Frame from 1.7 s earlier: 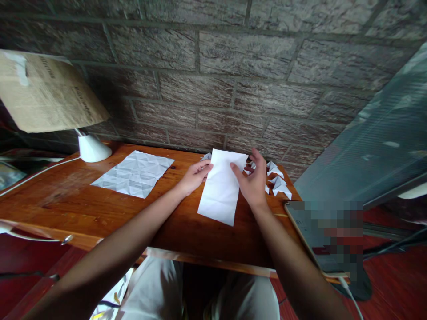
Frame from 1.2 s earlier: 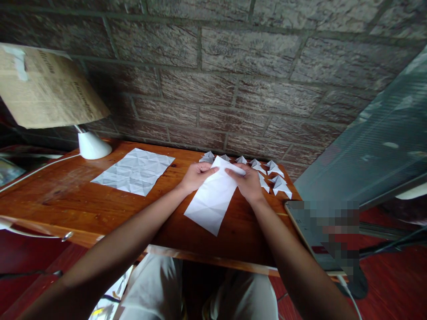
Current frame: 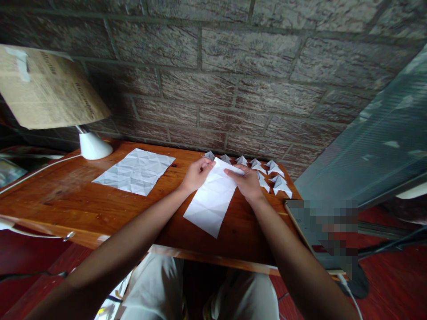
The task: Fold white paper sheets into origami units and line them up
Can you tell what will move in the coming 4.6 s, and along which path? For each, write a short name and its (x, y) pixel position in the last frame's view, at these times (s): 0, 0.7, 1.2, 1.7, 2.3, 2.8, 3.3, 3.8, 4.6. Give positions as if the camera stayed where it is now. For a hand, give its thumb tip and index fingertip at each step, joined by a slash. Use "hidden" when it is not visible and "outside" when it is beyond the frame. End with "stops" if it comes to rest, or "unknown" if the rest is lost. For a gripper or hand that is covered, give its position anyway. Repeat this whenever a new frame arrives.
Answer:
white paper sheet: (213, 196) (201, 193) (216, 186) (213, 186) (219, 192) (218, 189) (219, 190) stops
left hand: (216, 164)/(213, 170) (208, 166)/(201, 175) (216, 172)/(209, 179) (212, 172)/(214, 175) (212, 177)/(214, 171) (216, 176)/(217, 169) (216, 173)/(215, 178) (220, 181)/(216, 187) (220, 180)/(216, 185)
right hand: (226, 169)/(227, 170) (220, 172)/(219, 172) (238, 167)/(236, 173) (225, 173)/(225, 172) (236, 170)/(242, 161) (230, 170)/(234, 168) (232, 169)/(233, 168) (234, 167)/(232, 171) (229, 173)/(229, 171)

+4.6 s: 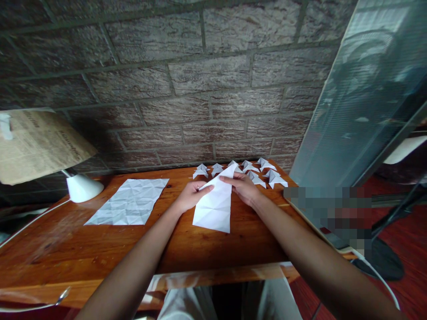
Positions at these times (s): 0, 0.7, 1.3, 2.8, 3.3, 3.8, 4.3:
white paper sheet: (216, 201) (222, 211) (228, 201) (206, 182) (207, 179) (207, 177) (202, 173)
left hand: (215, 188)/(212, 194) (219, 188)/(213, 199) (221, 189)/(217, 201) (201, 178)/(200, 170) (209, 183)/(208, 177) (208, 181)/(206, 176) (203, 176)/(201, 174)
right hand: (221, 179)/(221, 176) (223, 173)/(221, 178) (234, 163)/(233, 166) (217, 197)/(209, 185) (218, 179)/(218, 182) (220, 175)/(221, 177) (217, 185)/(233, 154)

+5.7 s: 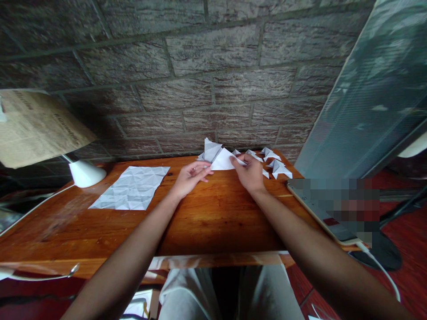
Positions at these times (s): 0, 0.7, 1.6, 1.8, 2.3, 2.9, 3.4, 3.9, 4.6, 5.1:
white paper sheet: (220, 157) (213, 155) (220, 165) (221, 166) (216, 170) (213, 171) (212, 172) (212, 173) (211, 174) (213, 171)
left hand: (210, 169)/(210, 164) (209, 168)/(206, 169) (211, 170)/(206, 161) (212, 171)/(208, 167) (208, 167)/(204, 169) (199, 159)/(203, 160) (200, 160)/(205, 162) (204, 162)/(206, 168) (201, 161)/(202, 165) (210, 168)/(213, 172)
right hand: (232, 156)/(234, 164) (220, 167)/(222, 173) (223, 159)/(227, 154) (226, 155)/(221, 164) (218, 169)/(218, 171) (216, 172)/(216, 169) (214, 175)/(215, 171) (213, 176)/(215, 171) (212, 179)/(213, 174) (215, 175)/(216, 170)

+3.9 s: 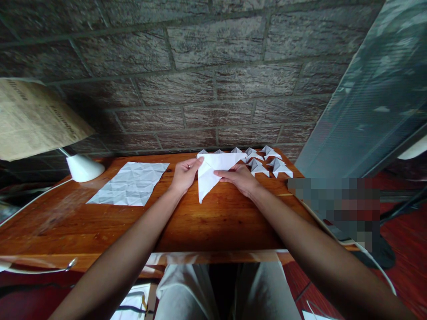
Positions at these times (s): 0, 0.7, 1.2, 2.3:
left hand: (204, 159)/(206, 164) (201, 157)/(202, 161) (211, 165)/(213, 170) (216, 170)/(216, 173)

